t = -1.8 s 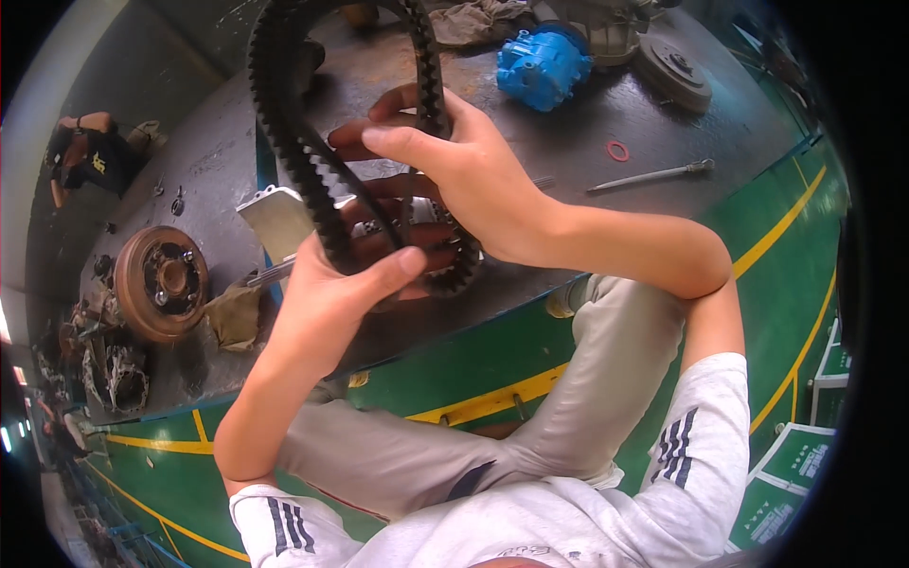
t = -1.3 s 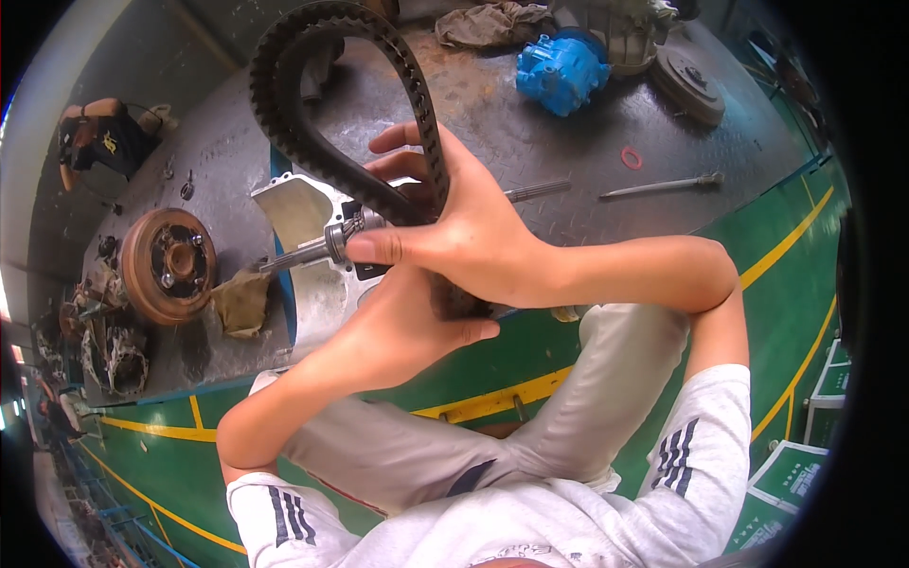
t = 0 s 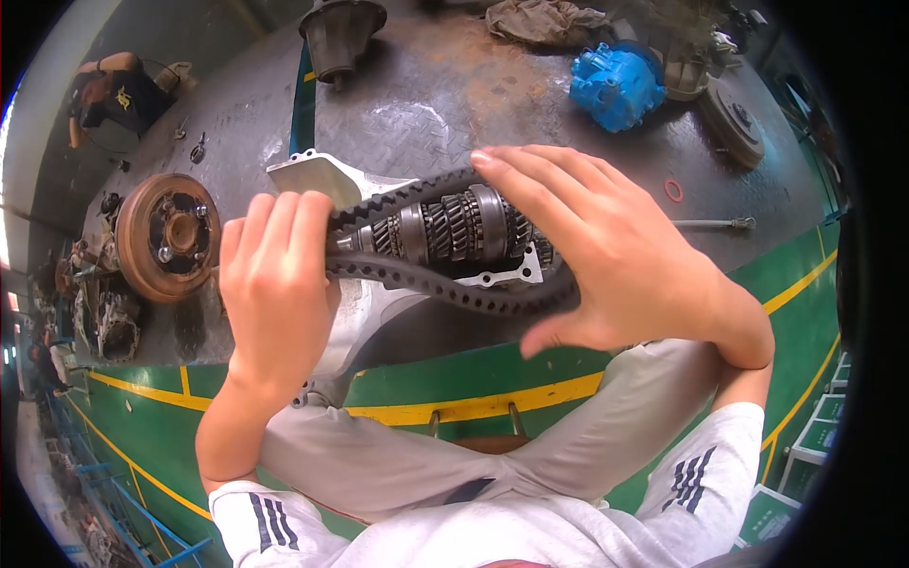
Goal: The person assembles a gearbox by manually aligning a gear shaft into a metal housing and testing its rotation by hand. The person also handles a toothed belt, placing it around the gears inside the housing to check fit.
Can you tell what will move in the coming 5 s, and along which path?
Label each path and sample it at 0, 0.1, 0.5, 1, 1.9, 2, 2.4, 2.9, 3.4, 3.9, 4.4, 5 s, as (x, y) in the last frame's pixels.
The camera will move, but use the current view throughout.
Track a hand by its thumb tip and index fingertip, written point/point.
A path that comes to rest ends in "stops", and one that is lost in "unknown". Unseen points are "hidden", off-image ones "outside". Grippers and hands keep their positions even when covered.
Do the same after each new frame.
black toothed belt: (423, 277) (420, 261) (427, 249) (429, 237) (429, 232) (432, 236) (431, 243) (428, 251) (433, 241) (432, 230) (423, 238) (433, 234)
left hand: (308, 268)/(319, 212) (305, 256)/(313, 201) (343, 260)/(340, 218) (372, 271)/(340, 239) (369, 262)/(359, 210) (364, 269)/(359, 214) (349, 271)/(340, 231) (366, 287)/(336, 243) (371, 259)/(347, 239) (368, 240)/(352, 224) (390, 282)/(371, 224) (377, 269)/(366, 221)
right hand: (536, 319)/(489, 156) (532, 281)/(491, 159) (527, 263)/(502, 179) (528, 252)/(497, 183) (539, 249)/(541, 207) (535, 244)/(539, 210) (524, 238)/(517, 175) (522, 249)/(526, 207) (523, 249)/(529, 205) (521, 238)/(529, 201) (525, 230)/(540, 191) (537, 239)/(492, 169)

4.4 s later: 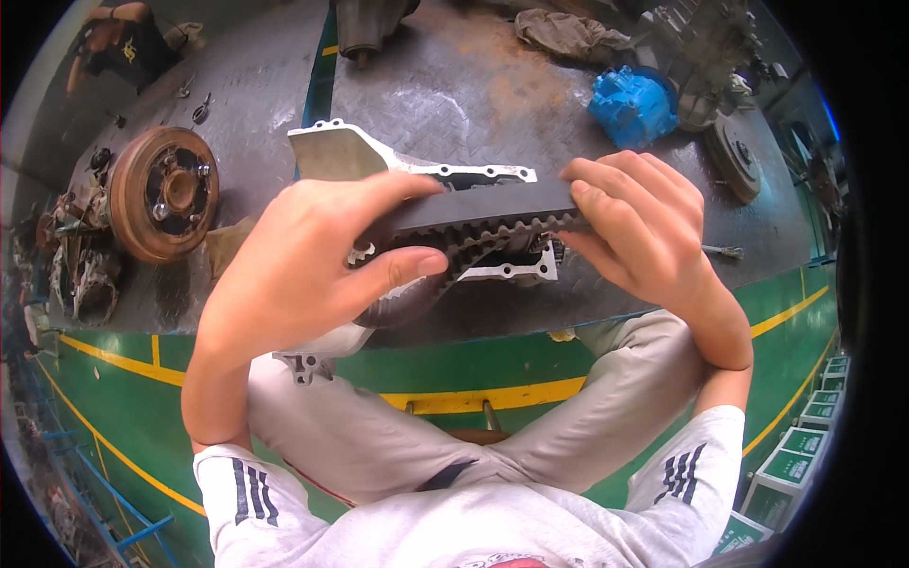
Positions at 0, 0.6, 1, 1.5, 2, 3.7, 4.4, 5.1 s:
black toothed belt: (469, 220) (480, 218) (484, 228) (487, 223) (490, 218) (473, 245) (467, 258) (455, 265)
left hand: (431, 259)/(414, 199) (420, 245)/(412, 195) (444, 274)/(430, 211) (451, 251)/(427, 207) (444, 249)/(407, 186) (411, 274)/(425, 205) (400, 291)/(427, 216) (391, 294)/(420, 223)
right hand: (561, 227)/(585, 193) (568, 237)/(549, 165) (571, 246)/(555, 180) (564, 238)/(564, 183) (550, 249)/(564, 157) (548, 289)/(506, 198) (540, 283)/(499, 219) (536, 277)/(504, 234)

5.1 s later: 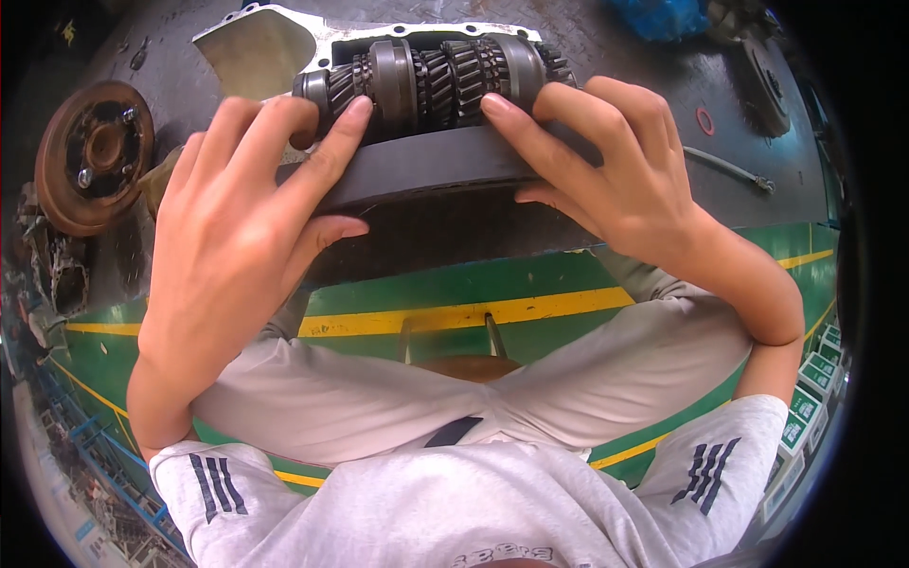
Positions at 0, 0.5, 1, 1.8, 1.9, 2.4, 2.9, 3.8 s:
black toothed belt: (426, 163) (437, 161) (440, 147) (392, 164) (403, 167) (444, 212) (462, 195) (483, 241)
left hand: (335, 216)/(362, 104) (337, 194)/(343, 137) (366, 192)/(365, 134) (291, 210)/(264, 158) (294, 214)/(260, 164) (436, 245)/(392, 76) (407, 257)/(374, 106) (417, 284)/(372, 175)
right hand: (549, 179)/(500, 114) (543, 181)/(526, 117) (491, 183)/(525, 108) (553, 177)/(598, 128) (549, 175)/(598, 120) (532, 236)/(577, 167) (565, 239)/(604, 172) (581, 254)/(624, 211)

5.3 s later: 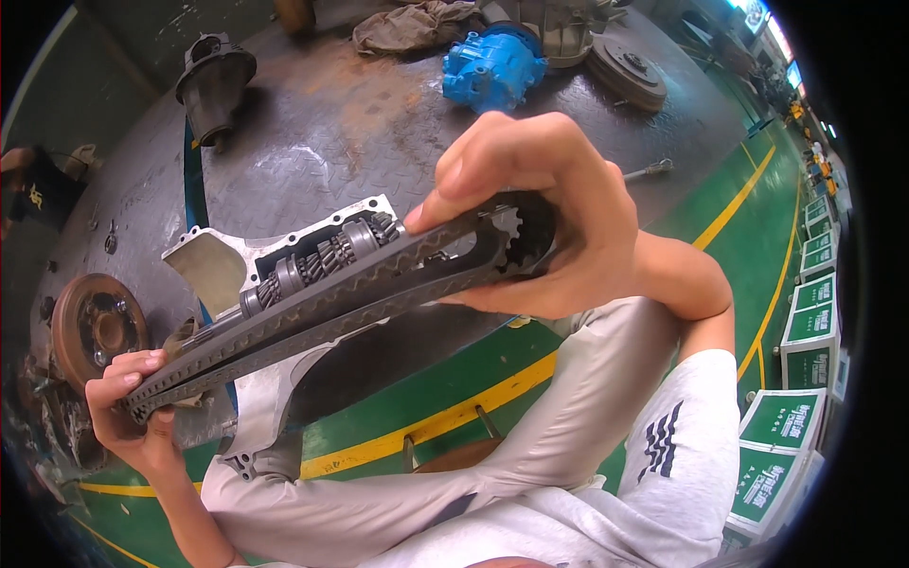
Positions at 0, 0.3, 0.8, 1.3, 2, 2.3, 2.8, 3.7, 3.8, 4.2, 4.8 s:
black toothed belt: (341, 305) (349, 301) (304, 266) (255, 249) (437, 26) hidden hidden hidden hidden hidden hidden
steel gear shaft: (320, 264) (320, 264) (320, 264) (320, 264) (320, 264) (320, 264) (320, 264) (352, 227) (338, 213) (349, 215) (367, 217)
left hand: (171, 410)/(131, 377) (178, 403)/(135, 359) (226, 398)/(99, 289) (222, 380)/(54, 247) (254, 362)/(234, 300) (411, 543)/(404, 501) outside (239, 264)/(221, 276) (261, 221)/(253, 231) unknown
right hand: (451, 281)/(446, 168) (456, 284)/(470, 204) (445, 253)/(406, 137) (432, 274)/(392, 221) (481, 51)/(486, 32) (436, 121)/(433, 112) (441, 142)/(477, 162) (472, 181)/(443, 165) (467, 171)/(461, 160) unknown

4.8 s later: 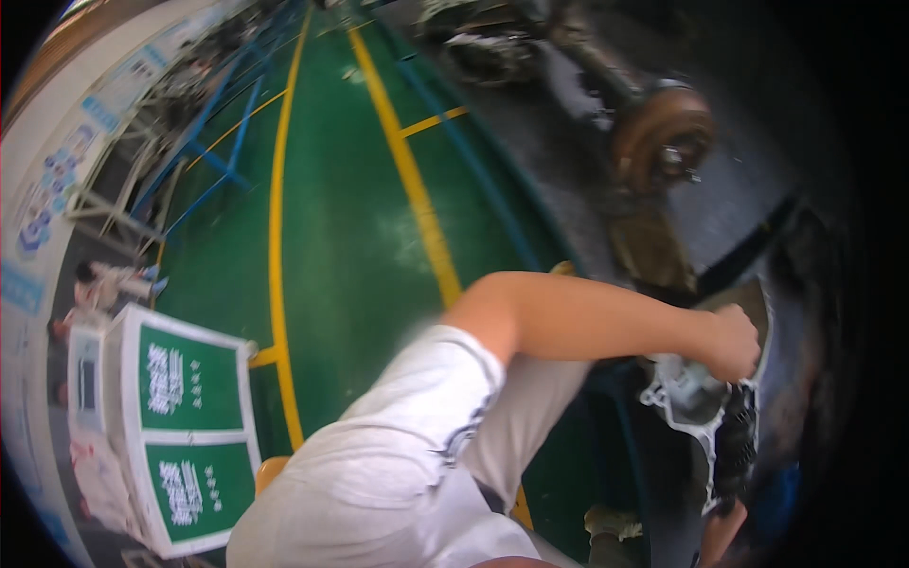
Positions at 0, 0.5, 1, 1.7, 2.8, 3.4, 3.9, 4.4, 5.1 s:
steel gear shaft: (736, 433) (717, 428) (720, 440) (720, 435) (724, 438) (722, 431) stops
left hand: (732, 375)/(726, 367) (728, 361)/(712, 343) (727, 358)/(713, 345) (730, 352)/(716, 343) (720, 399)/(745, 386) (708, 420)/(751, 400) (711, 427)/(754, 419) (714, 424)/(752, 418) (709, 421)/(752, 407)
right hand: (725, 506)/(731, 492) (705, 504)/(711, 503) (690, 526)/(697, 528) (714, 499)/(717, 507) (700, 520)/(707, 525) (712, 505)/(721, 504) (703, 515)/(708, 519) (712, 502)/(720, 500) (698, 522)/(708, 523)

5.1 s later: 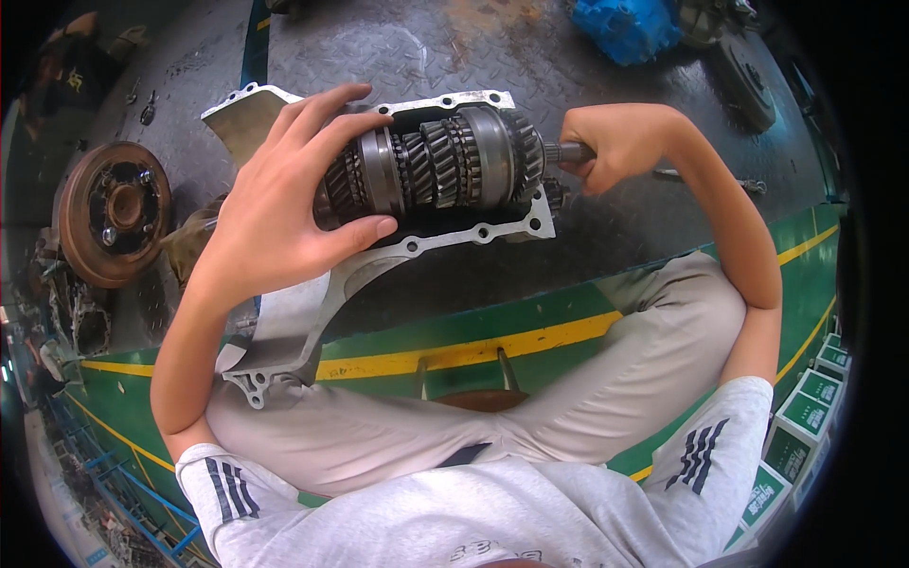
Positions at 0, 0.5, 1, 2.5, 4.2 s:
steel gear shaft: (419, 166) (410, 165) (417, 166) (490, 132) (490, 133)
left hand: (374, 223)/(379, 122) (376, 222)/(371, 125) (377, 219)/(368, 130) (421, 203)/(385, 119) (423, 212)/(391, 128)
right hand: (595, 190)/(605, 170) (573, 155)/(572, 147) (586, 195)/(599, 182) (600, 136)/(593, 117) (602, 134)/(593, 115)

